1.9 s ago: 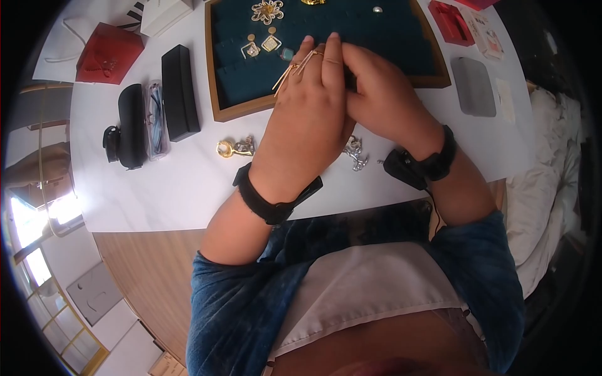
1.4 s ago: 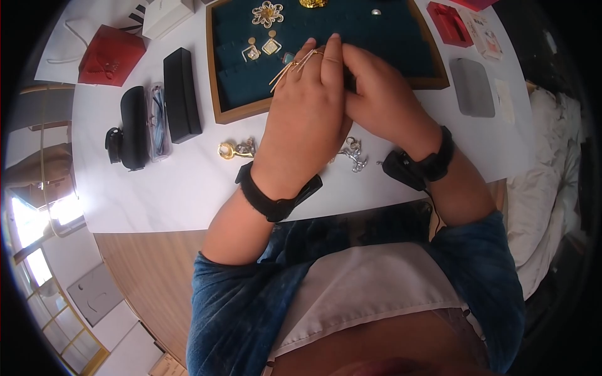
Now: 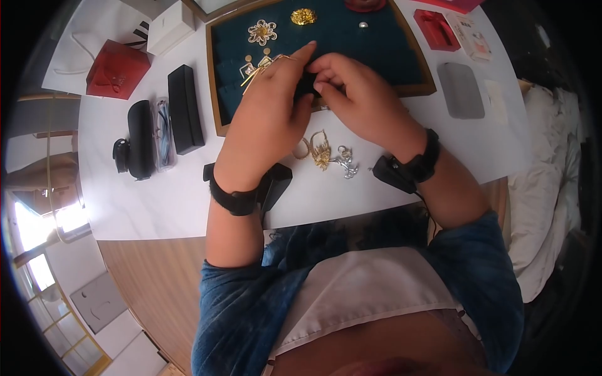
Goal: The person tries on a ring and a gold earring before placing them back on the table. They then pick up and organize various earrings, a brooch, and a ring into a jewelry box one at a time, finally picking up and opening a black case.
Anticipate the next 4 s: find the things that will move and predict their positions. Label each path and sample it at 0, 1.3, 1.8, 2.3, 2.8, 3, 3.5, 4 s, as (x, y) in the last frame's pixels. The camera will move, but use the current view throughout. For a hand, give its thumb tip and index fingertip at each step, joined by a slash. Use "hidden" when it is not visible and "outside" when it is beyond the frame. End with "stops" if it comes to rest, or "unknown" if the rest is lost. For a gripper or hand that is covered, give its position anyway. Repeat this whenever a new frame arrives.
gold hoop earring with dangling bars: (275, 59) (254, 61) (259, 74) (261, 48) (268, 54) (273, 56) (287, 63) (301, 70)
gold hoop earring with dangling bars: (255, 73) (233, 76) (237, 71) (242, 65) hidden hidden hidden hidden
left hand: (306, 97)/(316, 45) (292, 90)/(296, 70) (306, 93)/(300, 85) (305, 75)/(307, 43) (306, 72)/(310, 50) (286, 52)/(301, 35) (269, 52)/(292, 24) (264, 58)/(282, 19)
right hand: (322, 86)/(315, 71) (317, 91)/(315, 76) (316, 92)/(315, 80) (320, 80)/(317, 51) (323, 78)/(323, 48) (328, 70)/(328, 38) (325, 73)/(317, 47) (310, 74)/(295, 63)

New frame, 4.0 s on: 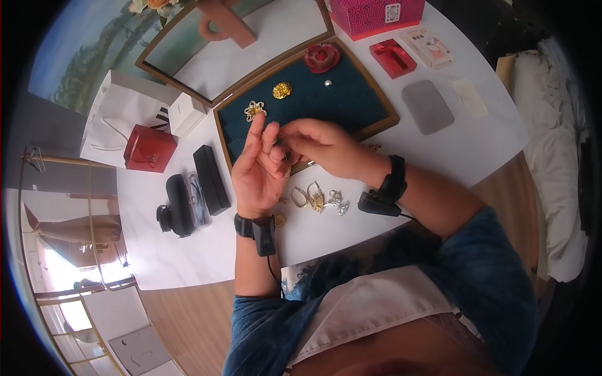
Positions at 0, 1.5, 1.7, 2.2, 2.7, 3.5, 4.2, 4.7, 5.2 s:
gold hoop earring with dangling bars: (279, 143) (274, 143) (272, 145) (276, 153) (265, 130) (282, 133) (298, 122) (303, 114) (306, 114)
gold hoop earring with dangling bars: hidden (285, 152) (283, 154) (286, 159) (270, 132) hidden hidden hidden (278, 153)
left hand: (252, 142)/(256, 110) (245, 141)/(257, 132) (242, 143)/(255, 137) (244, 142)/(260, 144) (234, 142)/(248, 124) (254, 145)/(261, 107) (240, 133)/(254, 110) (255, 138)/(250, 108) (191, 162)/(253, 99)
right hand: (287, 144)/(276, 138) (296, 126)/(290, 118) (298, 123)/(290, 116) (303, 112)/(288, 123) (309, 98)/(296, 102) (291, 130)/(289, 112) (292, 134)/(294, 118) (300, 117)/(308, 102) (289, 163)/(281, 139)

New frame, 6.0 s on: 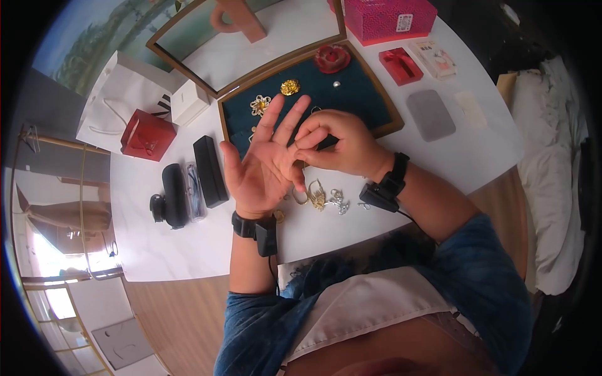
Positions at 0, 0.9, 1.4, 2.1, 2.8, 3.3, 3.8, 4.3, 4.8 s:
gold hoop earring with dangling bars: (297, 145) (328, 101) (324, 95) (319, 102) (320, 102) (316, 106) (334, 109) (329, 118) (337, 113)
left hand: (209, 140)/(278, 95) (220, 129)/(254, 100) (225, 129)/(238, 151) (343, 187)/(334, 205) (407, 255)/(408, 263) (412, 242)/(419, 255) (401, 231)/(419, 238) (401, 224)/(421, 235) (402, 212)/(418, 233)
right hand: (303, 156)/(303, 139) (319, 110)/(319, 87) (317, 102)/(320, 90) (315, 100)/(317, 96) (323, 94)/(319, 98) (316, 100)/(313, 104) (332, 108)/(336, 107) (324, 112)/(337, 115) (333, 105)/(345, 111)

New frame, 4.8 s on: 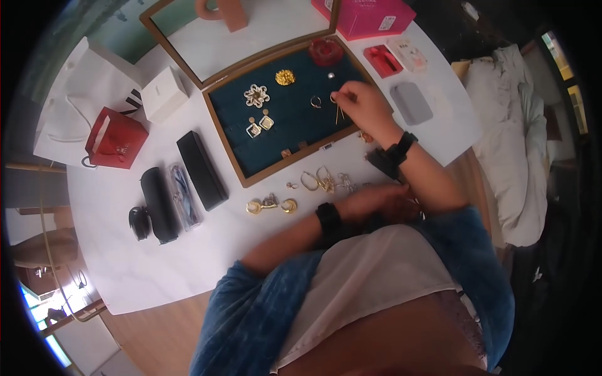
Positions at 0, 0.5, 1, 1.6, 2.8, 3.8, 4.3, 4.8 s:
right hand: (333, 95)/(343, 100) (334, 98)/(344, 104) (336, 95)/(347, 102) (325, 95)/(335, 97) (335, 92)/(330, 84) (332, 104)/(333, 96) (338, 106)/(342, 104) (317, 110)/(317, 100)

